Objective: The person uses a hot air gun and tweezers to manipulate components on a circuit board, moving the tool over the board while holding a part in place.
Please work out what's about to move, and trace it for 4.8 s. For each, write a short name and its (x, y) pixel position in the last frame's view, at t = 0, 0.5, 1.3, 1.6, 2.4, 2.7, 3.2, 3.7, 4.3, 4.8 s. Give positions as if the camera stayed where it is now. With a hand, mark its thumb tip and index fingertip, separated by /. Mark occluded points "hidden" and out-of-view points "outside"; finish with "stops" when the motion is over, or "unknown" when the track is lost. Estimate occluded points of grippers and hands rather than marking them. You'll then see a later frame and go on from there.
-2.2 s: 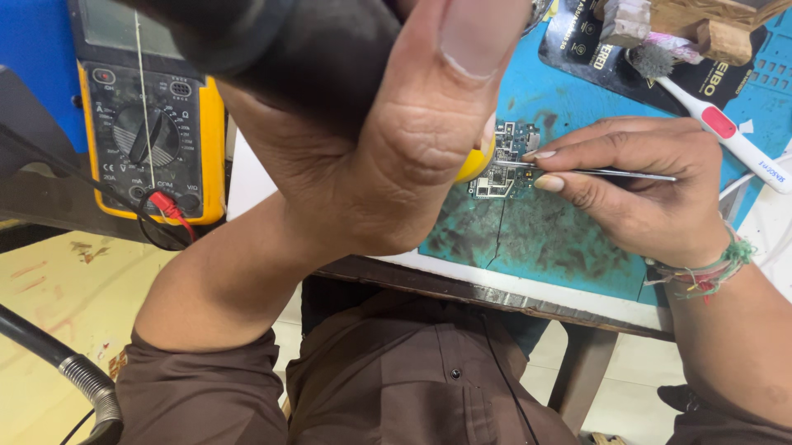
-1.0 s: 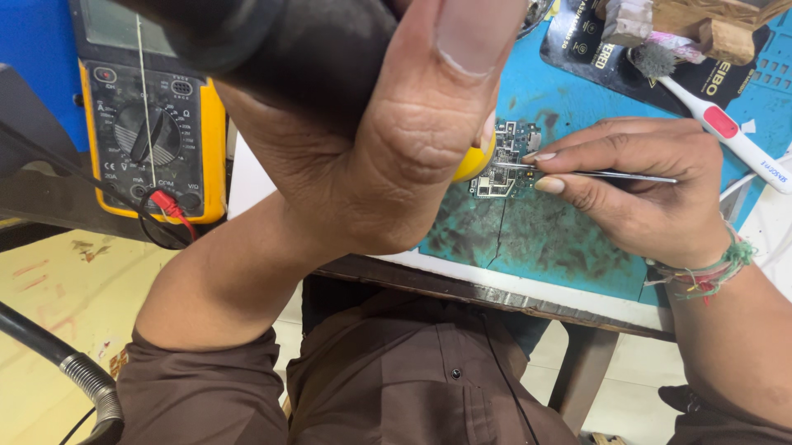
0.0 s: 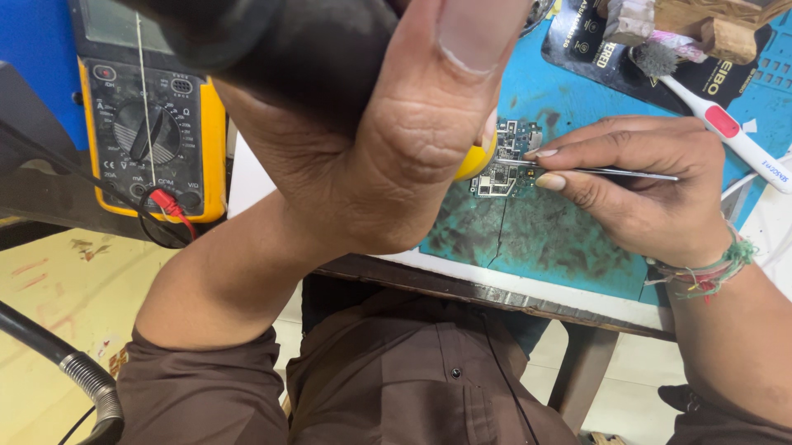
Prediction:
black and yellow hot air gun: (316, 62) (318, 62) (311, 62) (312, 62) (315, 63) (312, 62) (312, 61) (314, 70) (329, 73) (340, 85)
left hand: (477, 61)/(455, 36) (486, 66)/(466, 24) (477, 54)/(456, 25) (482, 75)/(452, 23) (484, 58)/(468, 36) (473, 51)/(437, 30) (463, 48)/(442, 12) (473, 64)/(505, 51) (488, 58)/(484, 41) (497, 102)/(509, 67)

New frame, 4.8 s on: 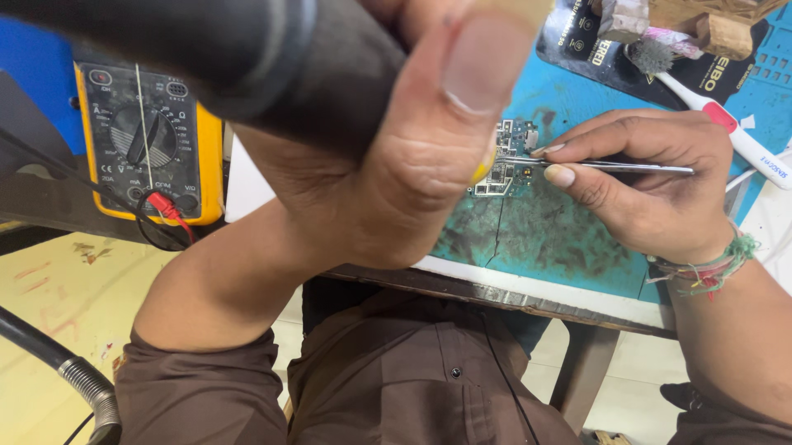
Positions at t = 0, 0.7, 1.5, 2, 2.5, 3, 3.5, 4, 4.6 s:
black and yellow hot air gun: (334, 87) (290, 80) (144, 132) outside outside (39, 216) stops
curved metal tweezers: (606, 166) (603, 170) (607, 161) (603, 158) (601, 166) (594, 157) (576, 163) (587, 156) (616, 176)
small circuit board: (506, 158) (506, 158) (506, 158) (506, 158) (506, 158) (506, 158) (506, 158) (506, 158) (480, 186)
left hand: (493, 103)/(504, 67) (473, 67)/(470, 94) (359, 200)/(393, 154) outside outside/(22, 188) (196, 343)/(247, 309) (466, 227)/(457, 155) (464, 232)/(440, 178) (453, 230)/(435, 164)
right hand: (557, 170)/(558, 152) (552, 173)/(554, 154) (563, 165)/(567, 147) (559, 165)/(564, 146) (556, 175)/(559, 150) (554, 168)/(554, 143) (540, 176)/(541, 147) (551, 156)/(544, 122) (583, 153)/(572, 135)

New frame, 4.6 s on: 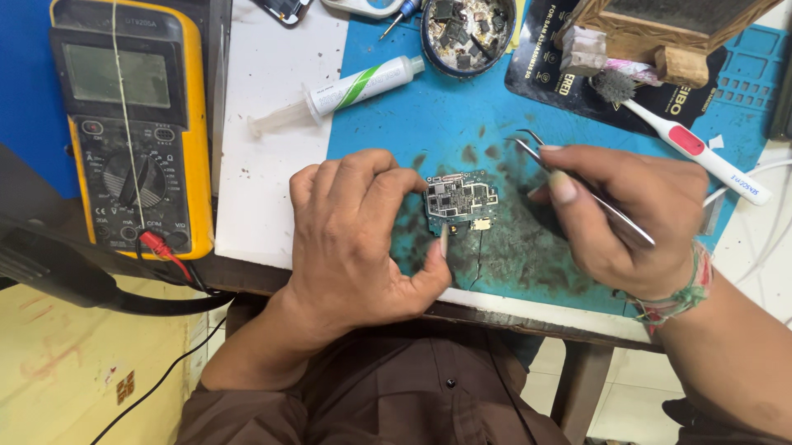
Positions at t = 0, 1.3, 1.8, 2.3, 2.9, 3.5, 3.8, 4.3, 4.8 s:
curved metal tweezers: (587, 192) (559, 209) stops
left hand: (436, 247)/(414, 185) (449, 256)/(424, 184) stops
right hand: (555, 170)/(543, 154) (517, 212)/(518, 192) stops

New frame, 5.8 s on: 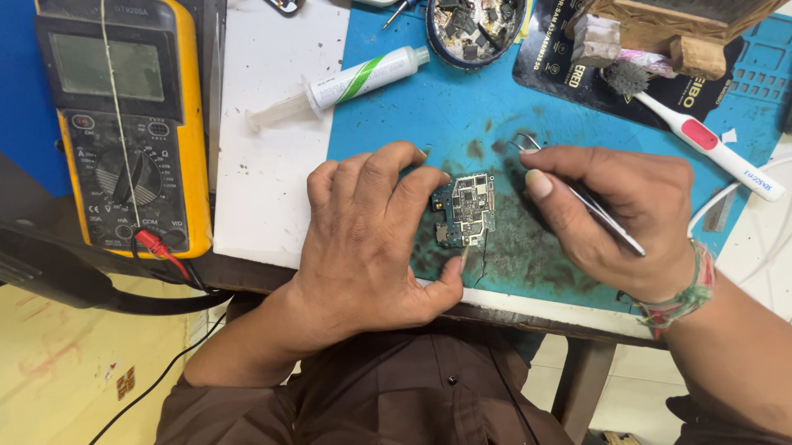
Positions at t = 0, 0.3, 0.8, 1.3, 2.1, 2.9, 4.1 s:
curved metal tweezers: (584, 198) (591, 207) (588, 216) stops
right hand: (542, 175)/(537, 154) (546, 202)/(545, 172) (542, 224)/(542, 212) stops

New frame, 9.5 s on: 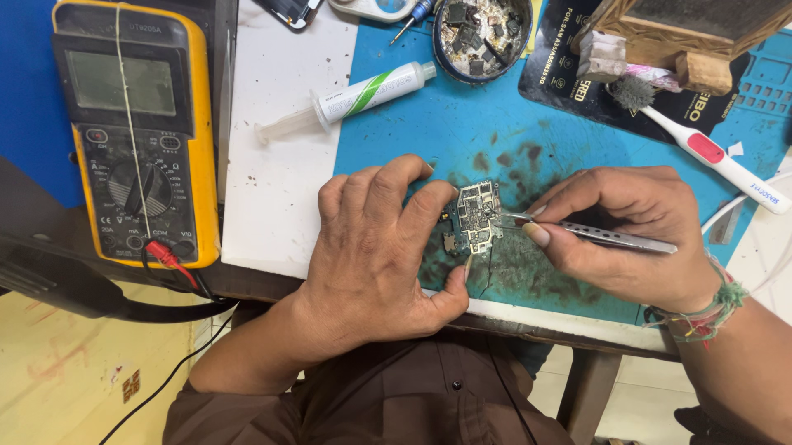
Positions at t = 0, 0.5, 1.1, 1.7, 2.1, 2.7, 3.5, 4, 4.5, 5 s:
curved metal tweezers: (585, 231) (599, 212) (600, 221) (590, 225) (590, 225) (589, 223) (590, 221) (589, 223) (595, 219) (595, 227)
right hand: (544, 237)/(548, 225) (554, 220)/(560, 192) (553, 225)/(552, 207) (548, 233)/(546, 213) (546, 232)/(545, 213) (546, 231)/(544, 212) (548, 227)/(543, 209) stops

